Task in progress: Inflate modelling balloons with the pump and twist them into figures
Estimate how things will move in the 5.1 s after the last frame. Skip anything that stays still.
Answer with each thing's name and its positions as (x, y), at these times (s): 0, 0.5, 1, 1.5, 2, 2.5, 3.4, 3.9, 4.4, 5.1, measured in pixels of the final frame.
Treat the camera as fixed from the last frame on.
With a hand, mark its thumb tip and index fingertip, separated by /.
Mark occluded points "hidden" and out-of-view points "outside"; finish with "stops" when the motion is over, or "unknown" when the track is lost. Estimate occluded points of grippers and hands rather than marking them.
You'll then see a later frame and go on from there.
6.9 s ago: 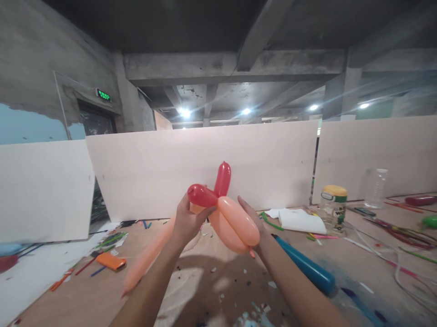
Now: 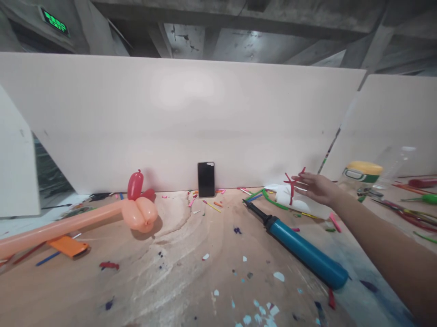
blue and black hand pump: (302, 249) (302, 249) (302, 249) (302, 249) (302, 249) (302, 249) (302, 249) (302, 249) (302, 249) (281, 272)
uninflated green balloon: (268, 198) (268, 198) (268, 198) (253, 197) (250, 197) (252, 198) (231, 188) (238, 213) (213, 238) (210, 233)
uninflated red balloon: (292, 186) (295, 193) (307, 211) hidden hidden hidden (306, 223) stops
right hand: (300, 176)/(299, 179) (305, 178)/(304, 182) (307, 196)/(307, 196) (262, 200)/(256, 196) (259, 200)/(254, 196) (260, 200)/(261, 202) (237, 179)/(237, 181) (247, 187)/(250, 187) unknown

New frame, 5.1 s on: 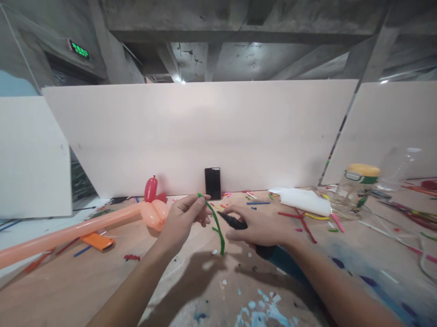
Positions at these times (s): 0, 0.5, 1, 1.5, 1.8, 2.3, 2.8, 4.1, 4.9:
blue and black hand pump: (279, 258) (279, 262) (285, 258) (284, 254) (286, 254) (269, 321) (265, 325) outside outside
uninflated green balloon: (218, 225) (222, 269) (228, 298) (230, 287) (235, 268) (216, 246) (216, 249) (213, 250) (222, 265)
left hand: (206, 198)/(210, 200) (217, 224)/(215, 213) (203, 319)/(202, 301) outside/(213, 324) (220, 236)/(221, 235) (203, 201)/(204, 202) (214, 206)/(215, 208) (219, 210)/(217, 208) (233, 234)/(211, 229)
right hand: (229, 237)/(223, 220) (230, 215)/(236, 220) (240, 204)/(251, 214) (246, 200)/(250, 208) (251, 192)/(258, 204) (224, 231)/(229, 241) (219, 237)/(226, 249) (213, 234)/(215, 240) (233, 238)/(216, 212)

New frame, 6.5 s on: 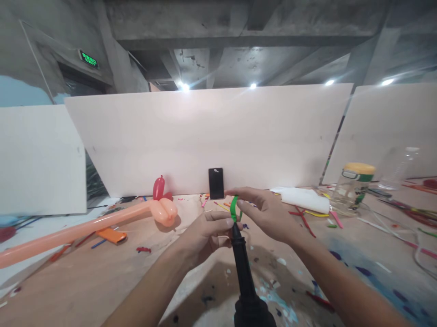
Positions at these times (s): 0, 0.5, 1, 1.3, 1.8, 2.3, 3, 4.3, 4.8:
blue and black hand pump: (250, 304) (251, 304) (251, 304) (249, 302) (251, 302) (250, 306) (251, 301) (247, 285) (243, 276)
uninflated green balloon: (234, 207) (234, 207) (233, 208) (232, 204) (232, 204) (235, 204) (235, 202) (229, 242) (227, 239)
left hand: (235, 221)/(241, 222) (237, 220)/(244, 228) (237, 219)/(238, 228) (238, 221)/(240, 222) (241, 222)/(248, 228) (243, 221)/(253, 231) (243, 221)/(257, 229) unknown
right hand: (238, 203)/(226, 195) (241, 212)/(224, 191) (238, 211)/(222, 194) (237, 210)/(222, 193) (234, 209)/(222, 196) (232, 215)/(224, 201) (233, 214)/(223, 206) (234, 241)/(238, 249) (234, 244)/(237, 253)

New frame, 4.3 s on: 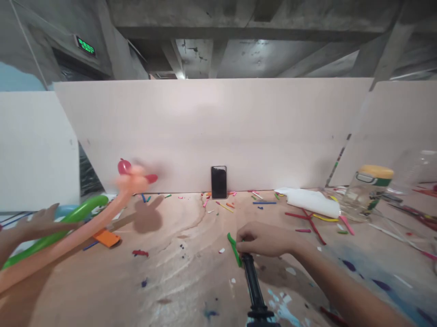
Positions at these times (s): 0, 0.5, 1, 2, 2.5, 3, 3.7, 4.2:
blue and black hand pump: (257, 302) (251, 289) (248, 288) (253, 310) (251, 312) (250, 309) (249, 304) (249, 304)
uninflated green balloon: (235, 249) (232, 245) (229, 241) (230, 242) (228, 243) (228, 242) (242, 234) (251, 213)
inflated green balloon: hidden hidden (132, 154) (131, 288) stops
inflated light blue balloon: hidden hidden (65, 138) (121, 203) stops
uninflated red balloon: hidden hidden hidden hidden hidden (70, 245) (187, 210) (196, 196)
uninflated teal balloon: hidden hidden hidden hidden hidden (83, 236) (199, 211) (206, 213)
right hand: (241, 248)/(245, 256) (240, 251)/(243, 261) (237, 251)/(237, 260) (236, 254)/(235, 261) (236, 254)/(235, 261) (236, 253)/(235, 263) (253, 206)/(242, 203) (254, 202)/(250, 198)

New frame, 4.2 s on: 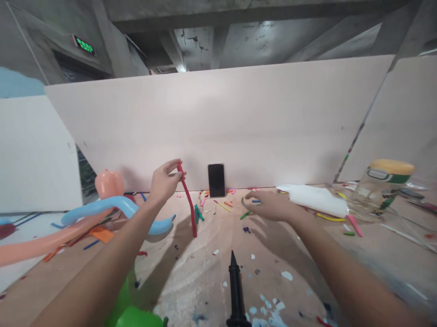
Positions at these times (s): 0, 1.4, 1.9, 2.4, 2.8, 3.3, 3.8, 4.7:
blue and black hand pump: (238, 309) outside outside (267, 325) outside outside outside outside
uninflated green balloon: (247, 213) (230, 229) stops
uninflated red balloon: (188, 197) (167, 208) stops
uninflated teal balloon: (198, 214) (220, 202) (214, 242) (214, 242) (210, 215) (206, 233) (206, 239) (214, 264)
left hand: (182, 172)/(181, 159) (223, 202)/(217, 194) (213, 212)/(215, 210) (203, 234)/(205, 227) (212, 214)/(219, 216) (212, 207)/(211, 208) (215, 208)/(218, 214) (229, 227)/(222, 213)
right hand: (249, 202)/(246, 198) (221, 268)/(203, 268) (251, 262)/(234, 257) (254, 239)/(238, 234) (231, 246)/(219, 248) (226, 280)/(208, 281) (226, 274)/(210, 276) (235, 289)/(212, 279)

